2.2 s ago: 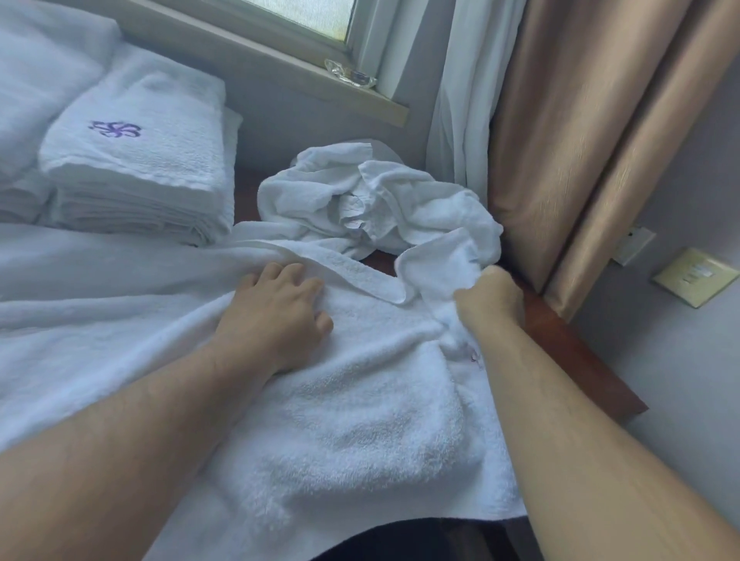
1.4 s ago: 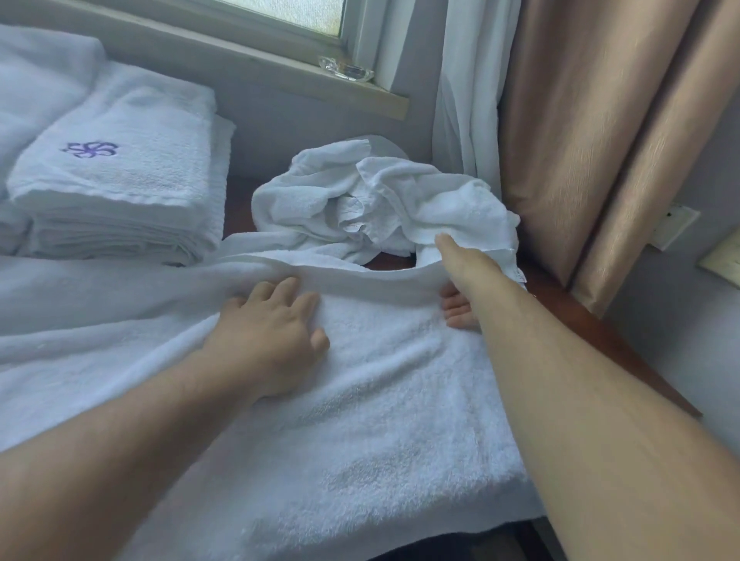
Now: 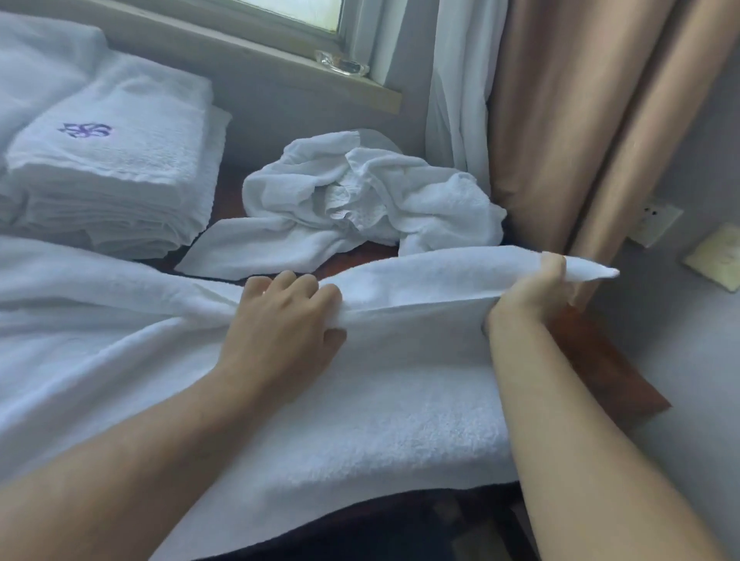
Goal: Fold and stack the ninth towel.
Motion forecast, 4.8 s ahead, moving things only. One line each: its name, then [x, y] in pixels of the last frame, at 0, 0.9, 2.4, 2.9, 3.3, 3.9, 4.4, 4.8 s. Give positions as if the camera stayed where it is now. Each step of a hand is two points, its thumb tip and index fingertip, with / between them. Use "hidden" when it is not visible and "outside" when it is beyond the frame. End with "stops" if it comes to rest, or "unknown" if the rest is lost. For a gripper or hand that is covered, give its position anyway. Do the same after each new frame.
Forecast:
white towel with red flower logo: [330, 387] [352, 418] [344, 402] [232, 416] [130, 430] [37, 436] [85, 432] [78, 431]
left hand: [329, 325]/[316, 317] [363, 369]/[363, 353] [329, 332]/[331, 324] [35, 301]/[75, 267] [8, 317]/[22, 260] outside outside outside
right hand: [536, 253]/[533, 248] [568, 349]/[589, 325] [462, 320]/[463, 331] [257, 289]/[273, 294] [128, 342]/[180, 281] [129, 329]/[102, 312] [88, 378]/[102, 373] [93, 361]/[107, 338]

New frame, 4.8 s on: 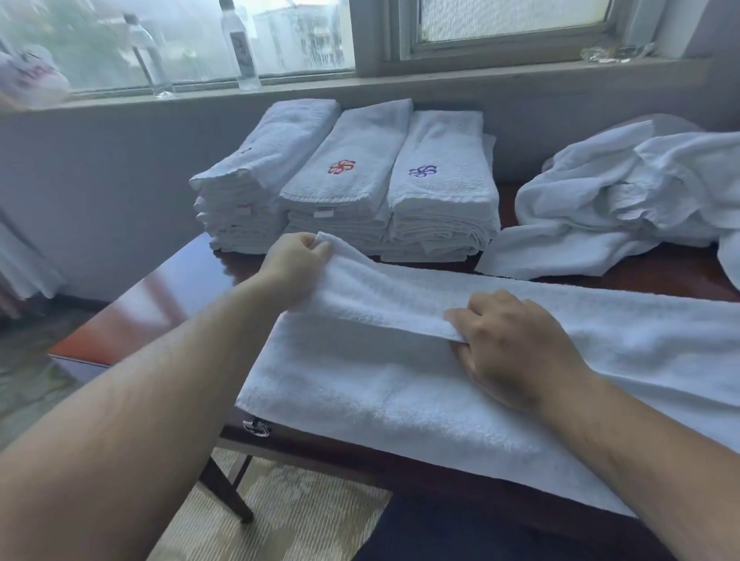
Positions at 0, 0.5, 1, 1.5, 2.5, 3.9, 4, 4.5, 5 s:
white towel with red flower logo: [451, 376] [454, 366] [461, 368] [582, 380] [582, 380] [706, 431] outside outside outside
left hand: [328, 244]/[325, 263] [328, 270]/[317, 276] [373, 277]/[371, 251] [553, 363]/[542, 310] outside [739, 401]/outside outside outside outside
right hand: [452, 330]/[448, 317] [453, 333]/[457, 321] [451, 344]/[449, 299] [592, 368]/[581, 328] outside outside outside outside outside

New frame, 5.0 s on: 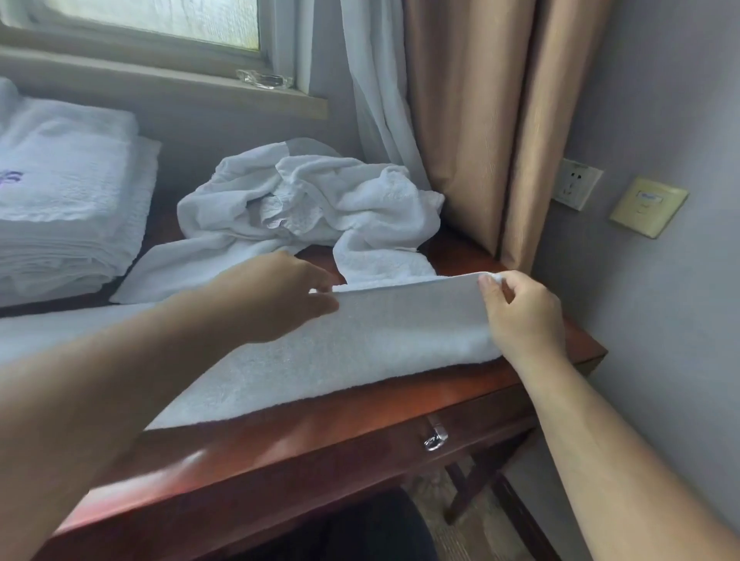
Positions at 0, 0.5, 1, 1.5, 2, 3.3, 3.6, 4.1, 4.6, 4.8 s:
white towel with red flower logo: [277, 359] [266, 341] [215, 352] [124, 360] [8, 395] [55, 371] [77, 375] [169, 355] [154, 358] [152, 356]
left hand: [339, 300]/[328, 303] [316, 317]/[303, 296] outside outside outside outside outside outside outside outside
right hand: [489, 275]/[488, 287] [451, 291]/[464, 291] [20, 404]/[61, 394] outside outside outside [54, 319]/[98, 330] outside/[5, 351] [0, 361]/outside outside

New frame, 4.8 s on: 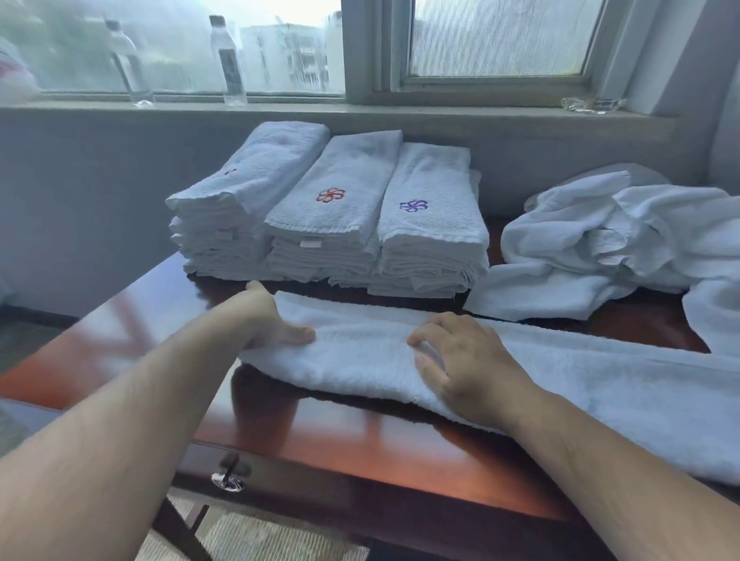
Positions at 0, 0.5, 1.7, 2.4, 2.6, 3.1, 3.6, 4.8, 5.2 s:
white towel with red flower logo: [509, 370] [506, 372] [688, 386] outside outside outside outside [664, 415] [552, 277]
left hand: [315, 330]/[248, 292] [291, 310]/[293, 316] [578, 333]/[592, 303] [718, 385]/[725, 342] [723, 395]/[733, 354] [724, 419]/[717, 365] [641, 385]/[639, 345] [477, 320]/[481, 330] [431, 132]/[439, 157]
right hand: [417, 351]/[406, 339] [418, 336]/[415, 349] outside/[722, 342] outside outside outside outside [553, 448]/[552, 376] [545, 276]/[547, 280]

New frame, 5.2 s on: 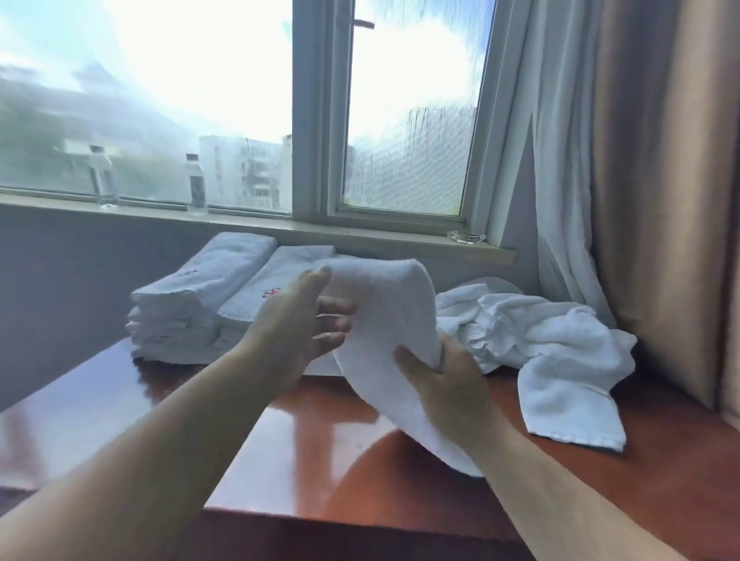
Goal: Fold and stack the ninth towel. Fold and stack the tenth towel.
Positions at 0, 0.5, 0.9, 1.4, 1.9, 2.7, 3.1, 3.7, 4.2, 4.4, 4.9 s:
white towel with red flower logo: [391, 347] [337, 281] [302, 300] [273, 257] [282, 281] stops
white terry towel: [569, 364] [569, 364] [569, 364] [569, 364] [569, 364] [569, 364] [569, 364] [569, 364] [569, 364] [560, 350] [558, 349]
left hand: [332, 270]/[340, 280] [311, 333]/[323, 325] [283, 312]/[294, 318] [253, 248]/[257, 263] [264, 269]/[247, 260] [301, 289]/[273, 271] [287, 306]/[276, 284] [440, 374]/[438, 358] [484, 370]/[478, 355] [482, 365]/[483, 354] [480, 364]/[488, 362]
right hand: [398, 349]/[401, 351] [371, 221]/[364, 217] [340, 235]/[334, 236] [304, 213]/[295, 218] [311, 251]/[309, 258] [303, 260]/[306, 257] [307, 287]/[309, 294] [504, 364]/[502, 379] [546, 340]/[542, 339] [566, 355]/[606, 346] [535, 351]/[548, 355]

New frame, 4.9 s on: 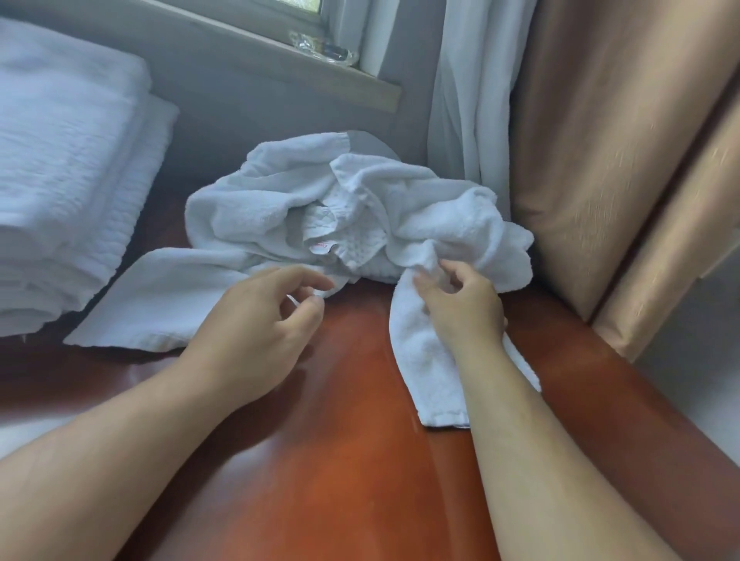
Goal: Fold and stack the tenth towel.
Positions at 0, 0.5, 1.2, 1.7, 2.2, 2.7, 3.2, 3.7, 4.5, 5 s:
white terry towel: [453, 260] [395, 252] [381, 302] [356, 322] [366, 357] [315, 530] [235, 359] outside outside outside
left hand: [319, 295]/[336, 289] [262, 212]/[324, 235] [356, 311]/[353, 296] [323, 345]/[332, 335] [337, 389]/[326, 383] [235, 499]/[326, 449] [63, 314]/[134, 234] outside/[78, 386] outside outside/[43, 454]
right hand: [416, 261]/[433, 265] [351, 275]/[326, 297] [440, 230]/[412, 233] [470, 222]/[404, 243] [391, 256]/[374, 277] [309, 398]/[349, 381] [505, 247]/[513, 250] [260, 478]/[293, 402] [115, 490]/[127, 470] [132, 447]/[152, 381]

